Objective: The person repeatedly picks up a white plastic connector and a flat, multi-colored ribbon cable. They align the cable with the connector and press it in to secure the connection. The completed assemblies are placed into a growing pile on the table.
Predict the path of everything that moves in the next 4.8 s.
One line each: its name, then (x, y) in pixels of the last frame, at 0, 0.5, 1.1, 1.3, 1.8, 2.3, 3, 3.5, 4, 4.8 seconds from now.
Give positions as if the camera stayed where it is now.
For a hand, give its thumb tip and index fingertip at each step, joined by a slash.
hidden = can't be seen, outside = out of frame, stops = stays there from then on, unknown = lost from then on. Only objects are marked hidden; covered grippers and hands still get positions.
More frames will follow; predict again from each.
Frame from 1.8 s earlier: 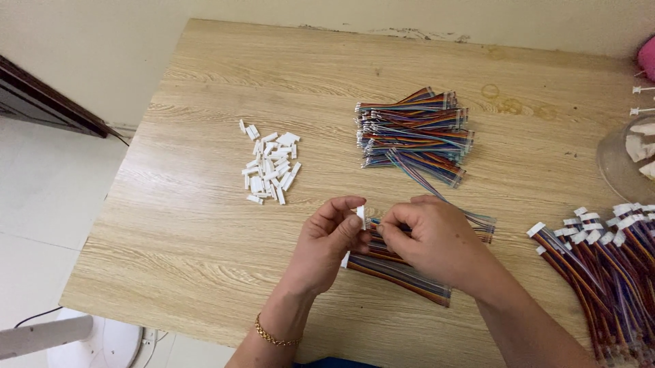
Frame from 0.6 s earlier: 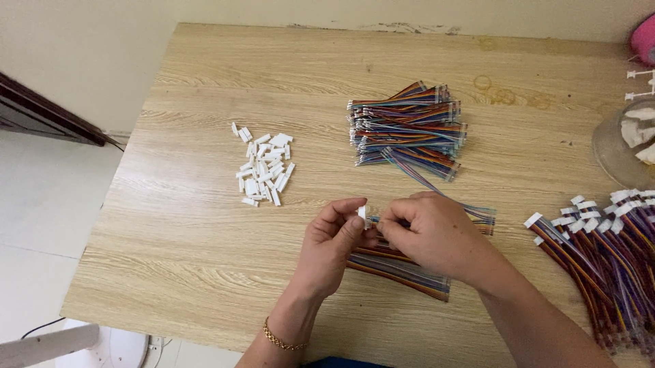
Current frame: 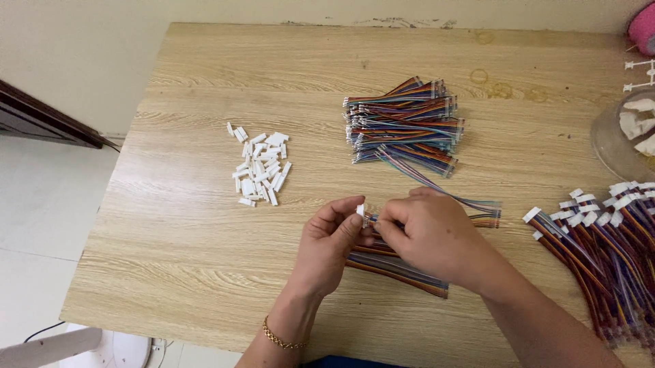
white plastic connector: (361, 213) (360, 211) (366, 214) (367, 214) (365, 214) (368, 217) (366, 218) (375, 220) (373, 222) (358, 208)
multi-colored ribbon cable: (434, 211) (436, 210) (442, 212) (441, 213) (441, 213) (432, 217) (425, 222) (425, 221) (424, 223) (430, 211)
left hand: (357, 217)/(362, 201) (353, 215)/(360, 201) (363, 220)/(366, 203) (364, 220)/(368, 204) (363, 221)/(365, 206) (365, 223)/(368, 207) (364, 224)/(368, 211) (370, 225)/(373, 209) (368, 227)/(370, 208) (353, 210)/(359, 198)
right hand: (381, 225)/(390, 229) (379, 225)/(387, 230) (385, 224)/(391, 227) (386, 226)/(392, 225) (384, 227)/(392, 226) (382, 227)/(392, 239) (380, 235)/(387, 242) (379, 236)/(386, 244) (385, 229)/(388, 238) (381, 232)/(381, 215)

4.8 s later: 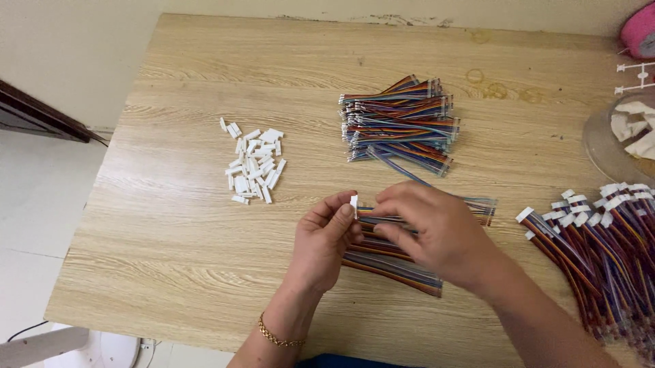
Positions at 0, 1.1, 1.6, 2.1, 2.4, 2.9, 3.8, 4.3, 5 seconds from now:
white plastic connector: (354, 205) (352, 205) (332, 199) (338, 198) (340, 200) (344, 190) hidden hidden hidden
multi-colored ribbon cable: (427, 210) (414, 201) (395, 198) (399, 196) (403, 194) (407, 192) (392, 222) (412, 215) (400, 209)
left hand: (349, 208)/(355, 196) (347, 207)/(351, 198) (328, 202)/(331, 190) (332, 201)/(337, 190) (334, 202)/(339, 190) (336, 204)/(337, 188) (394, 221)/(392, 223) (356, 216)/(357, 219) (374, 210)/(370, 211)
right hand: (378, 230)/(378, 213) (385, 220)/(393, 211) (451, 184)/(444, 179) (450, 182)/(448, 170) (457, 177)/(456, 160) (460, 177)/(462, 162) (412, 216)/(408, 196) (462, 201)/(461, 178) (393, 216)/(390, 199)

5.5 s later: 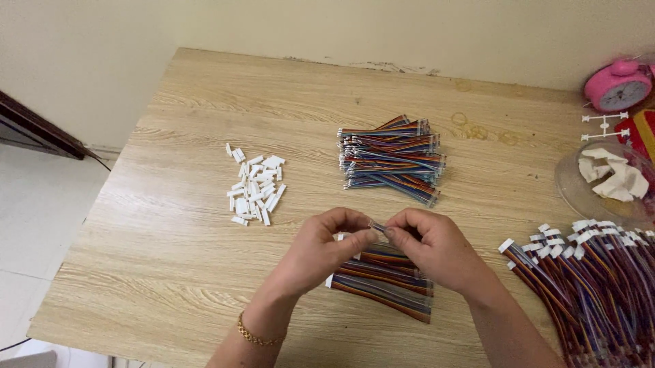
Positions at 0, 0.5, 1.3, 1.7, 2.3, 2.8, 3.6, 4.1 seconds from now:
white plastic connector: (341, 237) hidden hidden hidden hidden hidden (366, 264) hidden
multi-colored ribbon cable: (389, 234) (394, 234) (412, 244) (408, 240) (412, 242) stops
right hand: (389, 233)/(387, 235) (394, 231)/(394, 231) (393, 233)/(400, 231) (397, 235)/(392, 237) (396, 233)/(397, 233) (393, 234)/(397, 234) (396, 237)/(396, 237) (391, 234)/(390, 233)

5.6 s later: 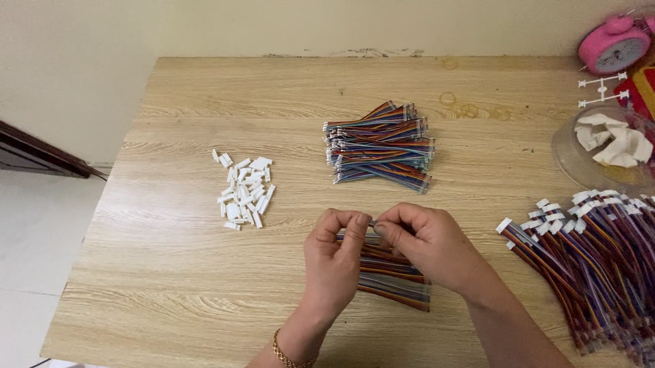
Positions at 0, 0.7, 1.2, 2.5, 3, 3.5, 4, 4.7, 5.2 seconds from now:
multi-colored ribbon cable: (407, 233) (410, 231) (412, 234) (401, 242) (403, 242) (407, 243) (410, 245) (424, 251) (424, 252)
left hand: (364, 220)/(369, 225) (358, 229)/(373, 210) (346, 224)/(340, 197) (345, 223)/(357, 233) (348, 223)/(359, 236) (353, 225)/(363, 233) (355, 228)/(367, 234) (361, 230)/(371, 235) (367, 237)/(373, 239)
right hand: (380, 228)/(377, 231) (387, 224)/(384, 229) (390, 224)/(388, 228) (373, 235)/(379, 239) (374, 235)/(381, 237) (376, 238)/(383, 237) (377, 237)/(386, 240) (380, 241)/(390, 240) (383, 245)/(391, 243)

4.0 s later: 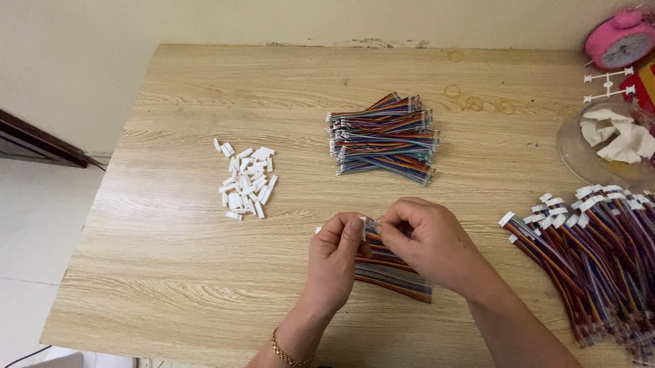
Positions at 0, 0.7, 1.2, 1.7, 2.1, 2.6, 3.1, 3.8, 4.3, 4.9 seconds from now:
white plastic connector: (363, 228) (369, 226) (371, 230) (369, 232) (368, 236) (357, 234) (339, 225) hidden hidden hidden
multi-colored ribbon cable: (413, 237) (428, 243) (428, 245) (428, 245) (431, 248) (415, 243) (394, 227) (390, 238) stops
multi-colored ribbon cable: hidden hidden hidden hidden hidden hidden hidden (420, 125) (342, 204) (364, 225)
left hand: (357, 221)/(369, 227) (363, 223)/(373, 228) (369, 230)/(375, 232) (364, 224)/(371, 236) (364, 233)/(367, 244) (354, 227)/(359, 238) (345, 232)/(337, 218) (379, 249)/(374, 219) (393, 218)/(388, 196) (375, 221)/(371, 212)
right hand: (380, 230)/(388, 233) (383, 233)/(392, 233) (385, 238)/(393, 236) (381, 237)/(387, 236) (377, 241)/(385, 238) (365, 234)/(374, 235) (430, 143)/(434, 136) (459, 126)/(463, 119) (404, 200)/(402, 186) (391, 211)/(387, 202)

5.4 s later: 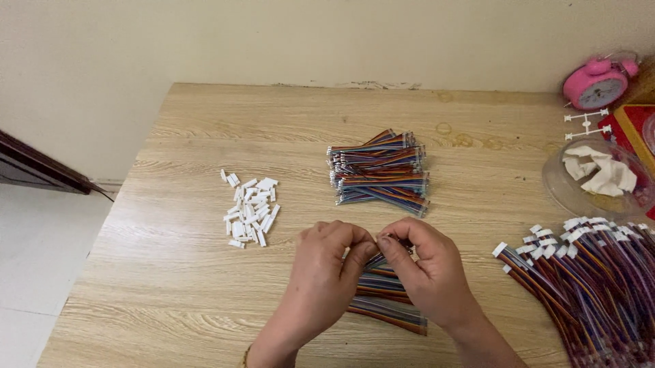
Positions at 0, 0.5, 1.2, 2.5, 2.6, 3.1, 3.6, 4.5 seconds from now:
multi-colored ribbon cable: (370, 258) (383, 244) (357, 223) (333, 227) (332, 227) (334, 227) (344, 227) (371, 240)
left hand: (370, 246)/(367, 245) (339, 257)/(338, 255) (355, 253)/(373, 255) (359, 241)/(368, 248) (358, 240)/(368, 246) (359, 238)/(368, 248) (343, 229)/(350, 238) (337, 226)/(340, 235)
right hand: (385, 243)/(384, 242) (424, 219)/(419, 216) (387, 259)/(381, 255) (384, 249)/(383, 253) (385, 248)/(383, 252) (387, 251)/(383, 252) (394, 249)/(394, 255) (402, 252)/(413, 227)

